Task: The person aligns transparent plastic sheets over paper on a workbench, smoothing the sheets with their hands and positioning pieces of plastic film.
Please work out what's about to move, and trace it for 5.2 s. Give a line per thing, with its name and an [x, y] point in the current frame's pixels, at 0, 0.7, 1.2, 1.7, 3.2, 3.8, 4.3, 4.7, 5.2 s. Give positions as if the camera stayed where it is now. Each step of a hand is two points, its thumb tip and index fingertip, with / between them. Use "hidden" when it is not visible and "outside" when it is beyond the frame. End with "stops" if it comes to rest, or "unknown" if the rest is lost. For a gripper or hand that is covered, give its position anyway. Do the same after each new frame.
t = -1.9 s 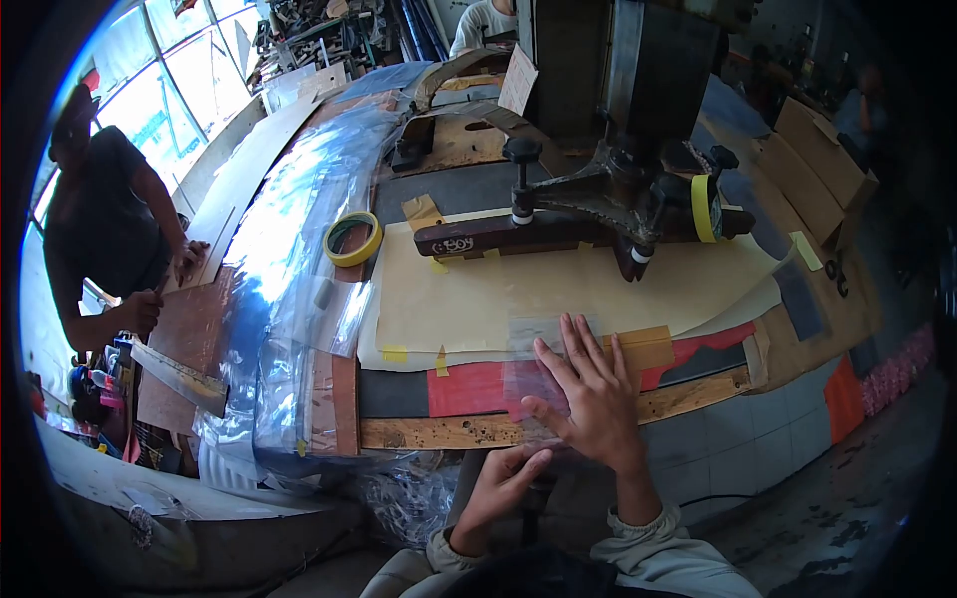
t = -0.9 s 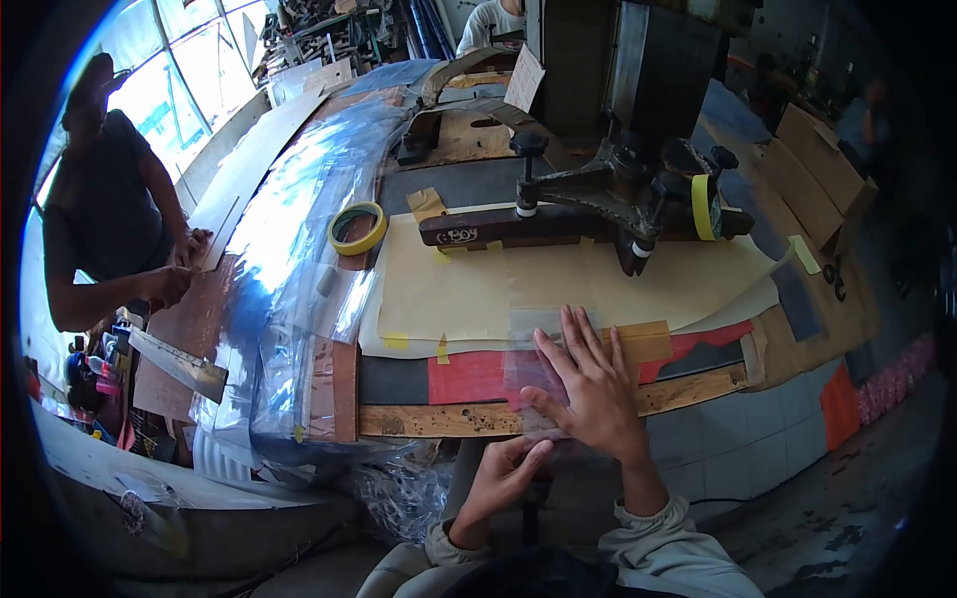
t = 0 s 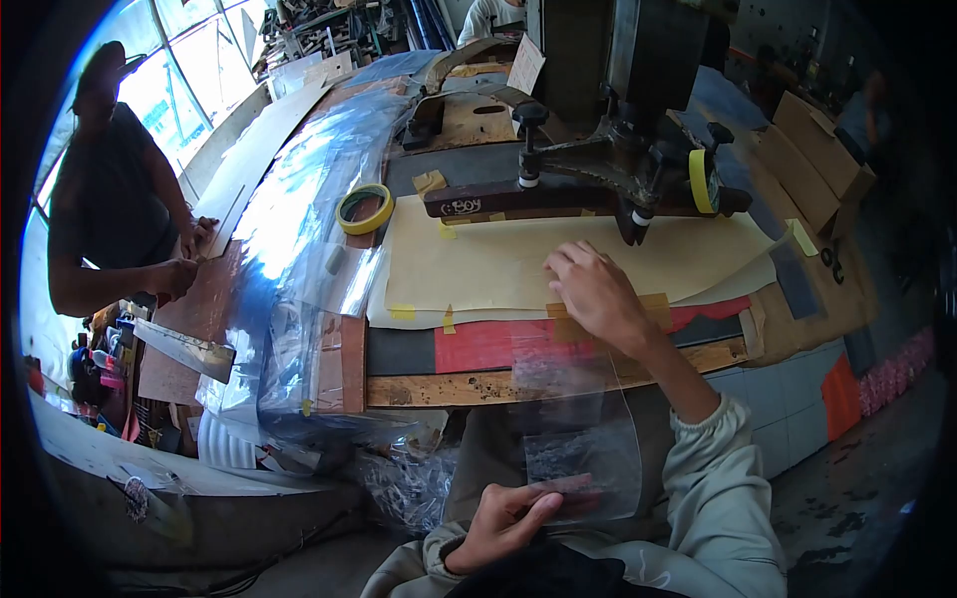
long clear plastic sheet: [576, 396] [569, 392] [566, 387] [564, 377] [559, 370] [559, 371] [562, 364] [572, 342] [560, 330]
left hand: [556, 494]/[577, 480] [554, 484]/[574, 471] [552, 480]/[570, 465] [551, 476]/[569, 459] [548, 473]/[565, 461] [549, 472]/[566, 459] [554, 461]/[572, 448] [569, 434]/[589, 415] [564, 402]/[584, 388]
right hand: [550, 289]/[549, 268] [555, 307]/[554, 292] [548, 322]/[555, 288] [564, 284]/[549, 239] [549, 311]/[550, 277] [548, 312]/[549, 275] [549, 298]/[549, 269] [555, 278]/[545, 252] [543, 266]/[541, 246]

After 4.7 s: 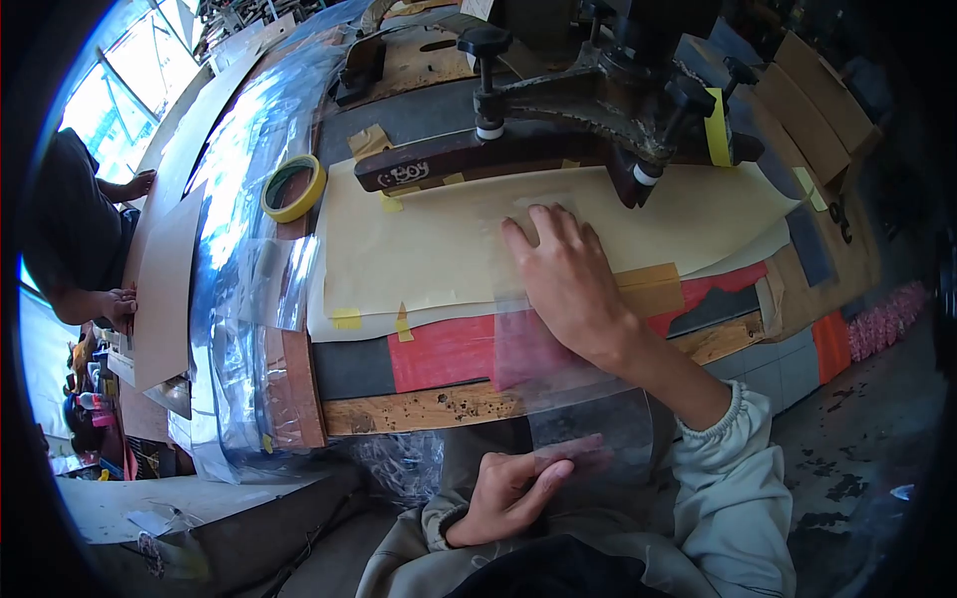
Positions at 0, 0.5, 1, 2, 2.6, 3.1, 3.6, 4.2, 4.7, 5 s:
long clear plastic sheet: [562, 344] [546, 327] [544, 321] stops
left hand: [566, 463]/[589, 435] [557, 431]/[581, 405] [555, 425]/[578, 401] [539, 419]/[555, 398] [536, 423]/[517, 369] [539, 419]/[508, 364] [534, 413]/[512, 361] stops
right hand: [535, 254]/[518, 219] [517, 236]/[512, 211] [516, 231]/[513, 204] [485, 242]/[519, 197] [482, 250]/[524, 201] stops

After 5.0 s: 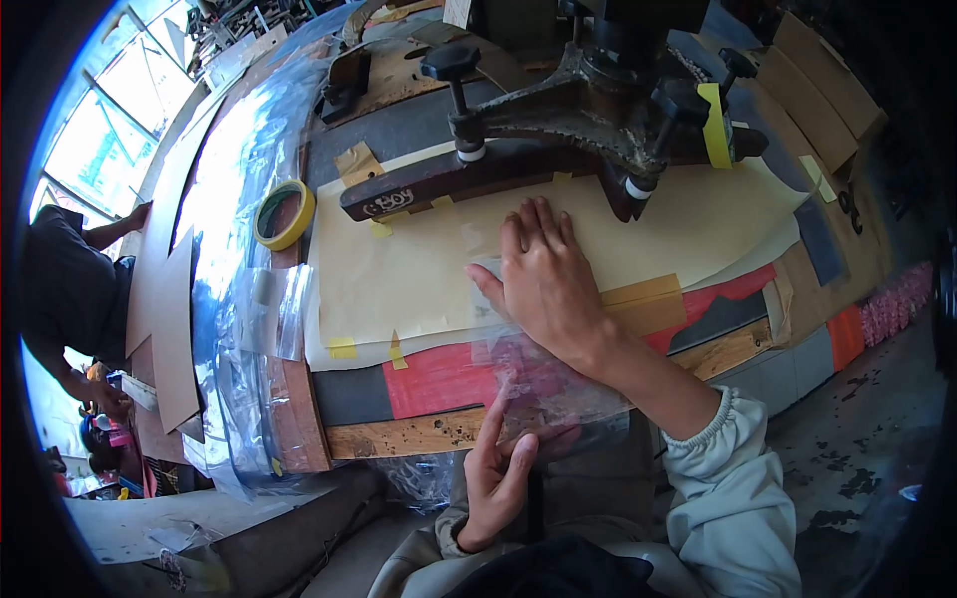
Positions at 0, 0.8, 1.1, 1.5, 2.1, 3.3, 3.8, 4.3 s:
long clear plastic sheet: [534, 338] [537, 339] [536, 338] [535, 340] [534, 338] [539, 345] [550, 366] [545, 423]
left hand: [528, 437]/[503, 382] [531, 436]/[505, 380] [529, 435]/[504, 381] [530, 436]/[504, 381] [531, 437]/[502, 382] [530, 435]/[511, 387] [516, 445]/[543, 419] [562, 534]/[570, 484]
right hand: [474, 267]/[517, 218] [477, 266]/[519, 218] [478, 266]/[520, 217] [478, 267]/[520, 218] [477, 268]/[519, 218] [477, 267]/[517, 220] [495, 281]/[521, 224] [642, 461]/[644, 426]

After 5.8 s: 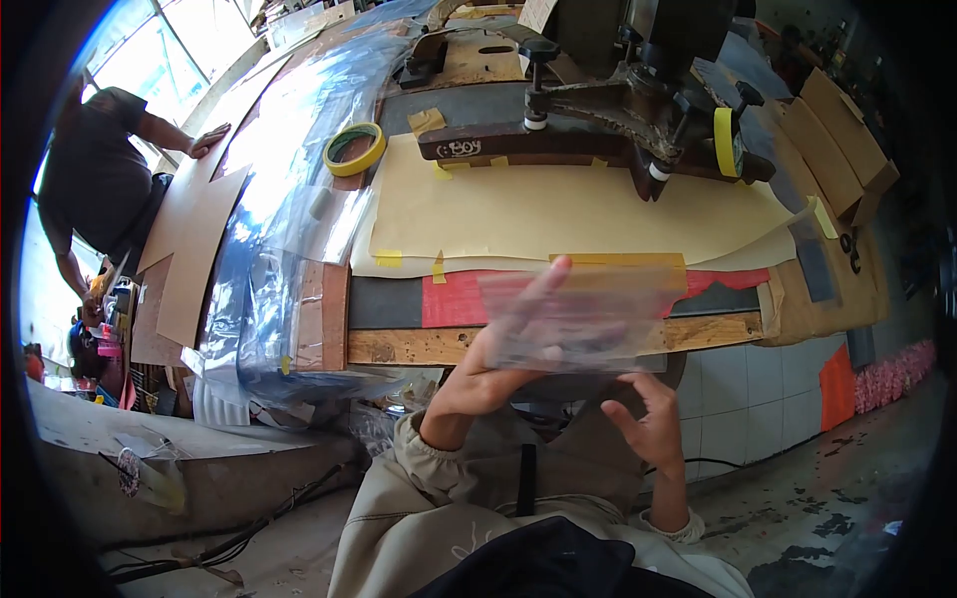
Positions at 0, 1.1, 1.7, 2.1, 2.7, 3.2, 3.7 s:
long clear plastic sheet: [576, 317] [557, 293] [559, 309] [546, 340] [526, 431] [531, 435] [512, 481]
left hand: [555, 354]/[566, 272] [547, 317]/[557, 248] [534, 292]/[567, 264] [520, 307]/[521, 248] [265, 405]/[245, 363] [175, 468]/[157, 458] [214, 467]/[170, 422]
right hand: [600, 403]/[615, 375] [592, 300]/[596, 308] [583, 325]/[582, 312] [625, 448]/[621, 441] [803, 425]/[796, 429] [890, 417]/[891, 405] [910, 388]/[915, 375]

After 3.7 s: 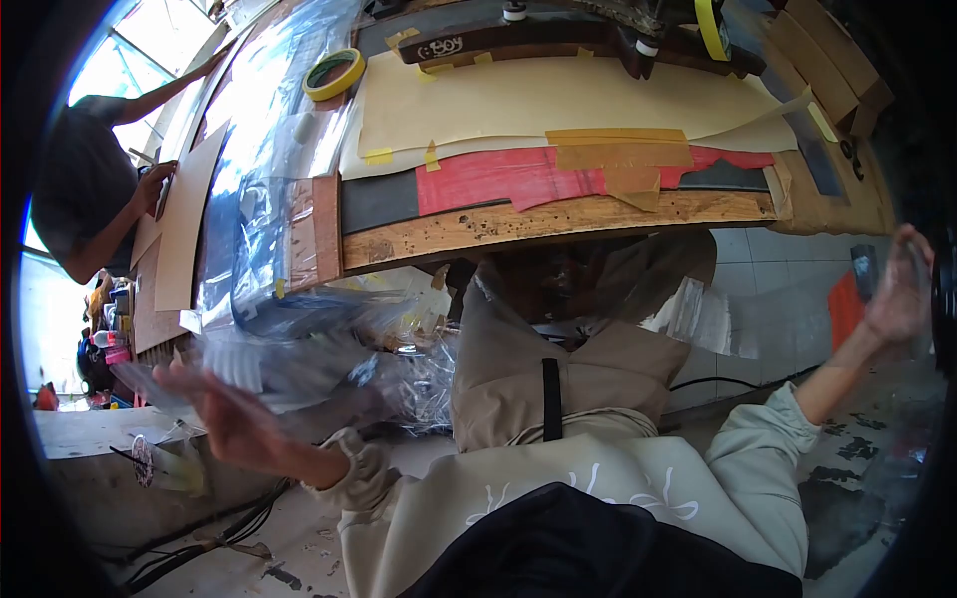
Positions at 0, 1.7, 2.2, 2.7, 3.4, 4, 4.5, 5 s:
long clear plastic sheet: [538, 332] [586, 154] [706, 169] [774, 186] [470, 29] [229, 115] [257, 127] [255, 143]
left hand: [210, 410]/[160, 369] [531, 179]/[502, 64] unknown
right hand: [930, 283]/[933, 270] [656, 76]/[664, 54] unknown

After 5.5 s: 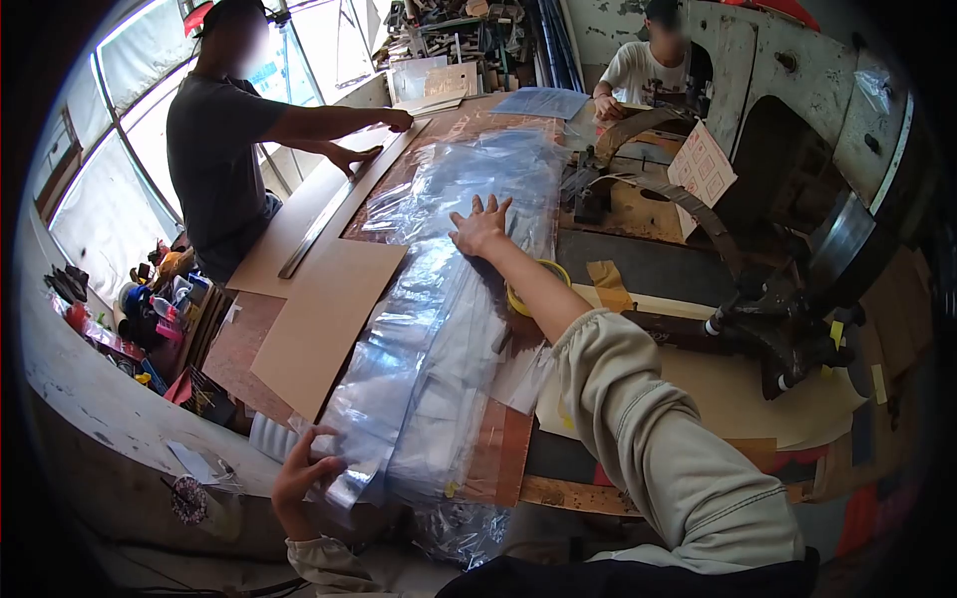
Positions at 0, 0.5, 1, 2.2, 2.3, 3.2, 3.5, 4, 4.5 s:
long clear plastic sheet: [434, 306] [468, 289] stops
long clear plastic sheet: hidden hidden hidden hidden hidden outside [750, 592] [739, 511] [653, 464]
left hand: [335, 459]/[330, 437] [381, 438]/[361, 399] [630, 457]/[636, 430] [621, 452]/[622, 437] [652, 464]/[659, 447] [677, 581]/[680, 577] [590, 568]/[607, 554] [684, 556]/[721, 528] [659, 528]/[670, 508]
right hand: [452, 233]/[456, 214] [481, 384]/[481, 341] [870, 444]/[870, 430] unknown

